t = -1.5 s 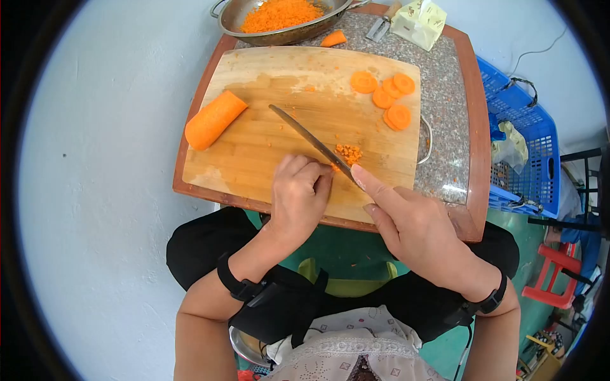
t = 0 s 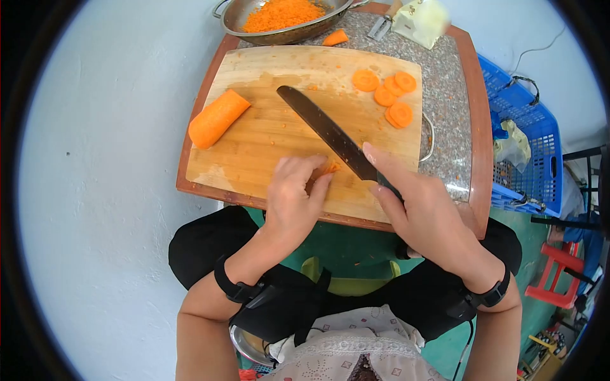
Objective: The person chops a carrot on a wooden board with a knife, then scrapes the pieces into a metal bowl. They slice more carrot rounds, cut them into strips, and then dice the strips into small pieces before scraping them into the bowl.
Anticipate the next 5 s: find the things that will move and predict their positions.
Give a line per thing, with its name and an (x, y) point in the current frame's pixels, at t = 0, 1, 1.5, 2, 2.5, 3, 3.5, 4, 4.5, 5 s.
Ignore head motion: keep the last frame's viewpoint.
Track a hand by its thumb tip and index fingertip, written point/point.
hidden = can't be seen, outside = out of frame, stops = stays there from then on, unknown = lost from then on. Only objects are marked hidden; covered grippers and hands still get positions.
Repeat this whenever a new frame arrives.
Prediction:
black kitchen knife: (341, 143) (318, 149) (332, 143) (322, 150) (327, 142) (304, 147) (320, 149) (316, 152) (309, 156) (308, 155)
left hand: (327, 175)/(325, 163) (325, 175)/(324, 172) (325, 173)/(324, 171) (324, 172)/(323, 169) (324, 172)/(324, 170) (326, 172)/(325, 169) (322, 175)/(320, 167) (322, 174)/(321, 168) (311, 178)/(311, 173) (285, 161)/(279, 164)
right hand: (377, 191)/(368, 145) (374, 208)/(353, 169) (372, 188)/(357, 146) (372, 204)/(352, 163) (372, 191)/(355, 150) (360, 202)/(338, 164) (372, 204)/(357, 163) (370, 206)/(348, 166) (364, 210)/(342, 168) (361, 212)/(341, 169)

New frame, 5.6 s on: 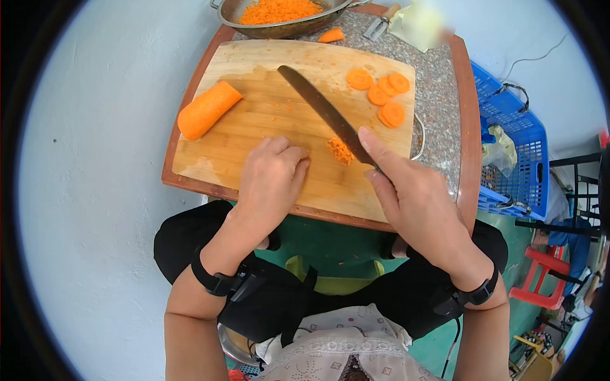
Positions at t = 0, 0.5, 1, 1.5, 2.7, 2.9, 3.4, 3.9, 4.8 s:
black kitchen knife: (335, 120) (328, 127) (322, 141) (333, 127) (340, 118) (341, 119) (337, 117) (329, 125) (339, 121)
left hand: (302, 162)/(302, 154) (310, 172)/(307, 163) (303, 171)/(299, 166) stops
right hand: (378, 179)/(368, 133) (372, 182)/(361, 138) (366, 195)/(352, 151) (373, 181)/(362, 138) (377, 174)/(369, 130) (379, 174)/(371, 129) (376, 175)/(367, 131) (370, 184)/(359, 141) (376, 173)/(366, 130)

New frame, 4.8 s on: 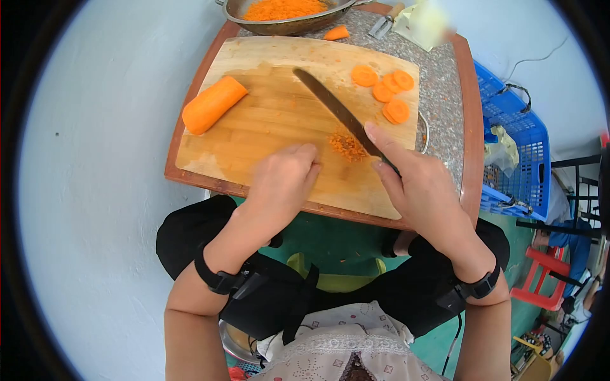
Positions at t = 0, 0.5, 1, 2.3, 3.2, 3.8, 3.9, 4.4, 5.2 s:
black kitchen knife: (345, 116) (333, 123) (321, 132) (390, 108) (394, 149) (367, 115) (373, 62) outside outside
pile of diced carrot: (348, 146) (348, 146) (348, 146) (363, 129) (363, 137) (350, 96) (355, 40) hidden hidden
left hand: (313, 168)/(309, 162) (276, 114)/(274, 112) (268, 109)/(264, 110) (297, 76)/(354, 97) (331, 123)/(311, 101) (303, 41)/(305, 26) outside outside outside
right hand: (381, 168)/(372, 126) (376, 179)/(364, 138) (370, 191)/(355, 151) (419, 137)/(410, 113) (419, 189)/(417, 159) (394, 147)/(388, 122) (404, 87)/(393, 70) outside outside

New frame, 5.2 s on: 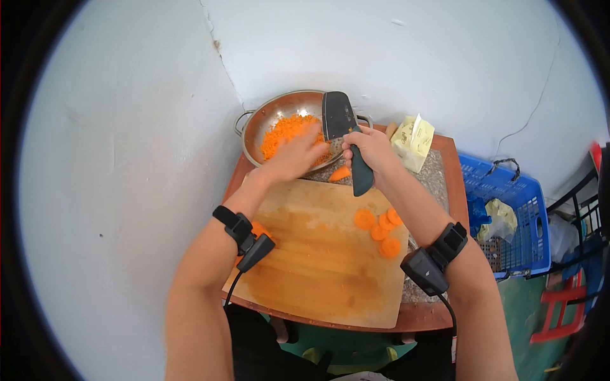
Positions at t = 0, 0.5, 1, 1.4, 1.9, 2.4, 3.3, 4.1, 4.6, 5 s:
black kitchen knife: (344, 126) (355, 134) (342, 122) (314, 143) (335, 143) (432, 189) (396, 241) (365, 256) (363, 258) (361, 259)
round carrot slice: (364, 219) (364, 219) (364, 219) (364, 219) (364, 219) (364, 219) (348, 262) hidden hidden (346, 282)
left hand: (321, 144)/(319, 127) (308, 128)/(325, 104) (290, 103)/(298, 71) (306, 139)/(313, 129) (279, 94)/(281, 92) (305, 134)/(304, 131) (339, 254)/(334, 250) (351, 279)/(352, 270) (337, 300)/(339, 291) (336, 296)/(342, 284)
right hand: (347, 137)/(347, 138) (359, 151)/(362, 152) (350, 148)/(343, 129) (342, 157)/(321, 140) (386, 166)/(375, 148) (443, 250)/(444, 234) (415, 272)/(415, 263) (392, 283)/(399, 276) (376, 286)/(379, 276) (387, 284)/(390, 275)

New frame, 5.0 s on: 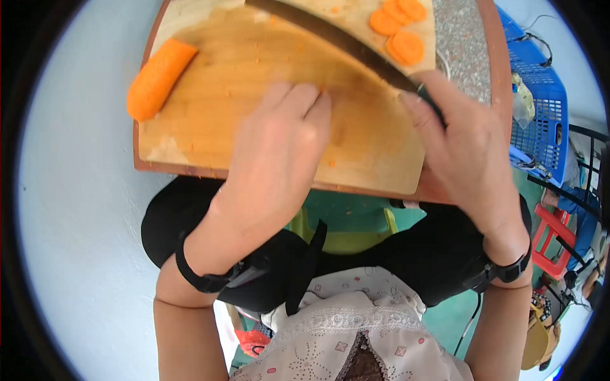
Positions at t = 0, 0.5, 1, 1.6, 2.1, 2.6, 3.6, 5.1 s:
black kitchen knife: (353, 48) (321, 94) (329, 108) (321, 108) (302, 99) (329, 112) (326, 116) (325, 117)
left hand: (306, 127)/(316, 100) (304, 142)/(319, 108) (319, 155)/(332, 125) (317, 158)/(330, 127) (316, 154)/(329, 123) (315, 155)/(327, 126) (316, 163)/(327, 131) (313, 169)/(321, 137)
right hand: (411, 104)/(416, 87) (409, 148)/(397, 117) (418, 158)/(407, 123) (415, 155)/(406, 127) (398, 136)/(385, 111) (421, 160)/(411, 130) (417, 159)/(409, 130) (421, 157)/(412, 135)

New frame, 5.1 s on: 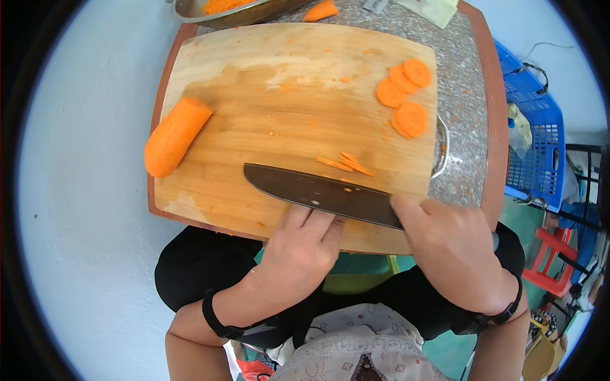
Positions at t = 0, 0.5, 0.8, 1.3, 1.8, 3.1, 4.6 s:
black kitchen knife: (337, 197) (342, 204) (330, 200) (336, 207) (327, 187) (329, 204) (328, 208)
left hand: (326, 239)/(334, 212) (328, 244)/(335, 219) (327, 246)/(333, 220) (328, 249)/(334, 220) (330, 244)/(335, 216) (330, 252)/(332, 225) (329, 254)/(331, 228)
right hand: (416, 231)/(410, 214) (419, 236)/(419, 222) (406, 234)/(402, 214) (415, 236)/(413, 218) (402, 222)/(395, 207) (408, 233)/(406, 222) (403, 238)/(408, 236)

